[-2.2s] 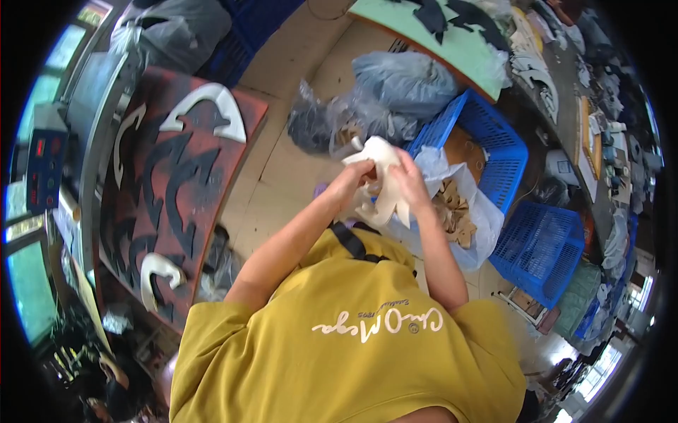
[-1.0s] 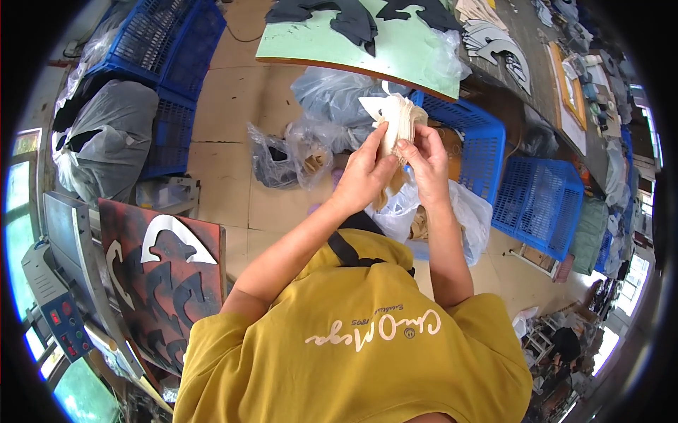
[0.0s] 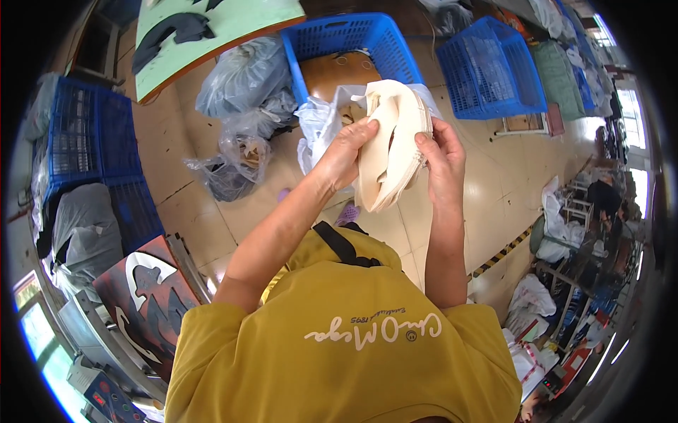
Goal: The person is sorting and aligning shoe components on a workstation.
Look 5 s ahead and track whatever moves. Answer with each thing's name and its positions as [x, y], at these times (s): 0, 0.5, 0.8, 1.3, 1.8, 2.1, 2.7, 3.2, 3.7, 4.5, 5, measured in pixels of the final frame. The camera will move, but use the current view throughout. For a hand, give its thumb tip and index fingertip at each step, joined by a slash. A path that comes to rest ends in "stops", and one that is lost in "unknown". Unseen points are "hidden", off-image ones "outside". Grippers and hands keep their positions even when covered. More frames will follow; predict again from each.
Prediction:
stack of cream curved shoe pieces: [394, 143] [471, 171] [477, 188] [432, 224] [429, 242] [472, 242] [470, 234] [486, 198] [447, 177] [472, 175] [489, 246]
left hand: [376, 123]/[389, 121] [457, 181]/[467, 150] [472, 185]/[477, 174] [442, 214]/[446, 210] [445, 218]/[447, 226] [478, 230]/[480, 237] [486, 218]/[484, 223] [486, 179]/[496, 187] [457, 159]/[463, 165] [476, 181]/[479, 173] [501, 239]/[500, 240]
right hand: [416, 134]/[420, 117] [490, 165]/[489, 150] [489, 186]/[492, 176] [447, 217]/[457, 211] [452, 240]/[461, 239] [479, 250]/[488, 245] [479, 234]/[496, 217] [483, 212]/[505, 195] [496, 194]/[501, 175] [486, 188]/[480, 188] [511, 262]/[512, 261]

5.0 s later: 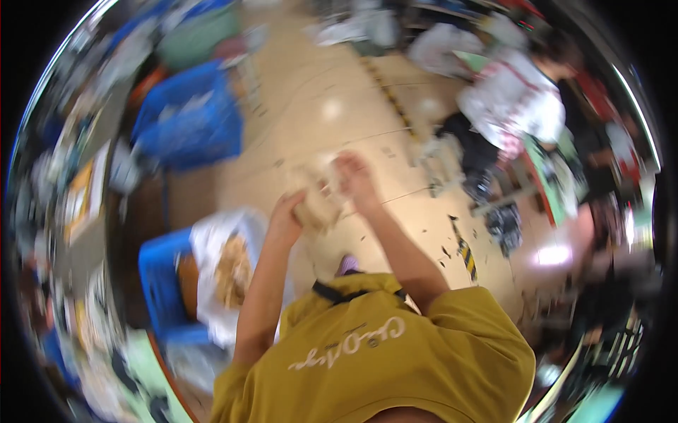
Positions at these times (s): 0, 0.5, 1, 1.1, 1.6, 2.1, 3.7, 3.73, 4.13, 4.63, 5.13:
stack of cream curved shoe pieces: [316, 201] [404, 162] [389, 115] [377, 107] [362, 75] [335, 57] outside outside outside outside outside
left hand: [302, 192]/[311, 181] [402, 156]/[406, 153] [386, 111]/[390, 111] [375, 100]/[380, 101] [364, 75]/[365, 73] [330, 53]/[334, 54] outside outside outside outside outside
right hand: [338, 160]/[338, 158] [414, 161]/[423, 158] [397, 111]/[397, 108] [383, 101]/[384, 98] [368, 75]/[368, 68] [340, 51]/[337, 48] outside outside outside outside outside

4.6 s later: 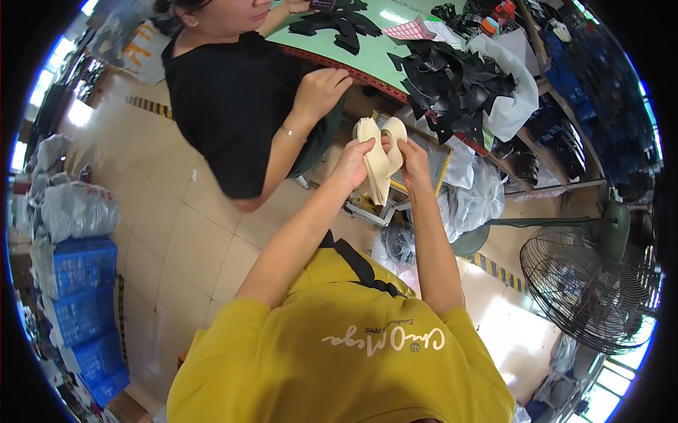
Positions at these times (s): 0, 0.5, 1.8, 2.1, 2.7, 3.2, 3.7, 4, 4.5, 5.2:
stack of cream curved shoe pieces: [379, 157] [366, 123] [378, 178] [383, 140] [383, 150] [387, 135] [395, 131] [398, 136] [422, 203] [441, 280]
left hand: [369, 135]/[382, 136] [356, 128]/[359, 123] [380, 166]/[383, 156] [370, 168]/[383, 153] [368, 174]/[383, 160] [374, 161]/[387, 141] [386, 150]/[398, 125] [388, 161]/[402, 137] [415, 217]/[418, 197] [453, 262]/[452, 266]
right hand: [395, 138]/[390, 135] [375, 132]/[377, 114] [409, 145]/[396, 139] [405, 141]/[383, 136] [394, 149]/[382, 144] [399, 147]/[388, 142] [406, 153]/[397, 147] [408, 162]/[400, 156] [415, 217]/[420, 207] [452, 286]/[459, 278]

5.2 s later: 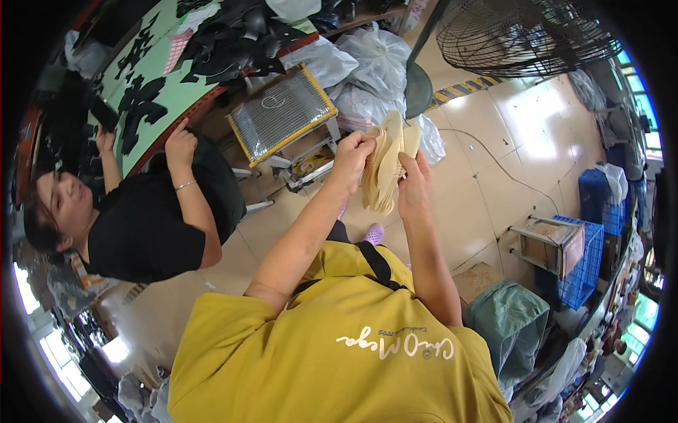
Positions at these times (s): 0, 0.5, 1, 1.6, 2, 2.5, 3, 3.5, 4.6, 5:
stack of cream curved shoe pieces: [386, 161] [449, 172] [523, 212] [569, 193] [589, 180] [606, 171] [613, 157] [617, 133] [629, 125] [627, 114]
left hand: [375, 137]/[380, 140] [447, 153]/[449, 155] [525, 198]/[526, 198] [570, 184]/[567, 185] [583, 158]/[581, 160] [607, 165]/[604, 165] [615, 154]/[615, 155] [619, 132]/[619, 134] [629, 122]/[627, 124] [626, 112]/[625, 111]
right hand: [400, 154]/[400, 141] [463, 174]/[463, 165] [529, 211]/[531, 207] [577, 196]/[574, 193] [601, 201]/[599, 197] [615, 177]/[611, 169] [621, 163]/[619, 156] [622, 136]/[622, 131] [631, 129]/[629, 127] [627, 116]/[627, 114]

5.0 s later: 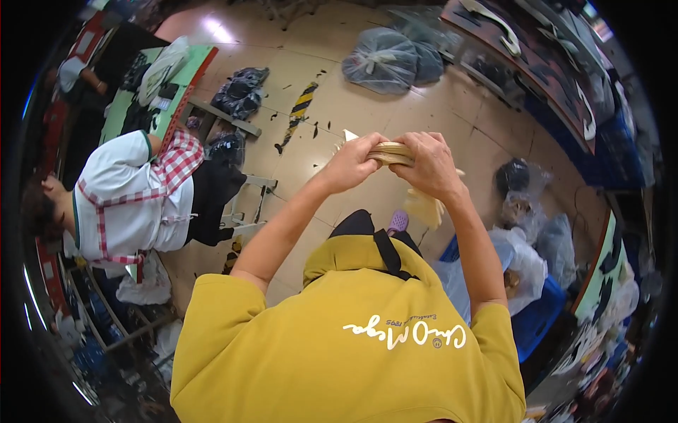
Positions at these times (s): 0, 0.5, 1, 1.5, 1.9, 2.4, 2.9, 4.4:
stack of cream curved shoe pieces: [392, 154] [274, 117] [265, 106] [415, 117] [536, 172] [580, 224] [589, 270] [595, 292]
left hand: [374, 163]/[377, 147] [270, 119]/[282, 107] [259, 111]/[270, 102] [413, 126]/[419, 127] [536, 164]/[539, 175] [583, 199]/[588, 204] [598, 248]/[585, 255] [584, 214]/[585, 218]
right hand: [396, 165]/[397, 144] [300, 128]/[276, 112] [284, 115]/[266, 105] [420, 139]/[426, 119] [522, 186]/[542, 173] [578, 228]/[577, 217] [590, 279]/[589, 267] [615, 282]/[616, 282]

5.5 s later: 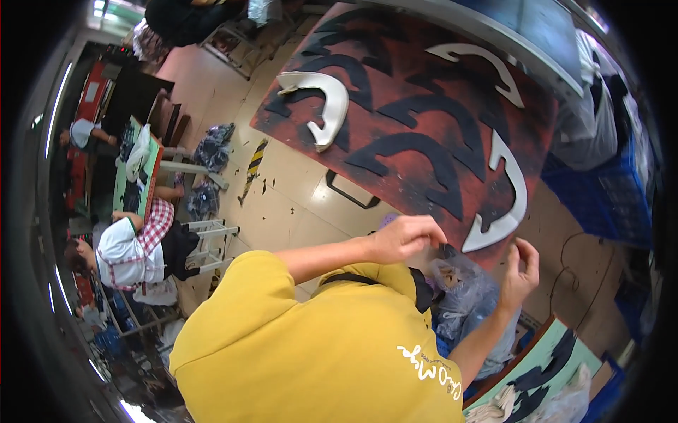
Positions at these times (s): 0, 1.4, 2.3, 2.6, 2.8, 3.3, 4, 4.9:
single white curved shoe piece: [335, 95] [244, 88] [181, 161] [172, 178] [164, 170] [177, 146] [222, 94] [370, 13]
left hand: [422, 242]/[438, 241] [242, 122]/[253, 112] [176, 164]/[184, 150] [166, 186]/[172, 173] [153, 180]/[158, 169] [171, 154]/[179, 143] [226, 113]/[241, 92] [336, 25]/[349, 21]
right hand: [513, 249]/[517, 244] [263, 100]/[259, 96] [186, 165]/[178, 157] [178, 174]/[166, 169] [166, 159]/[154, 155] [182, 141]/[175, 138] [229, 94]/[232, 94] [395, 31]/[399, 32]

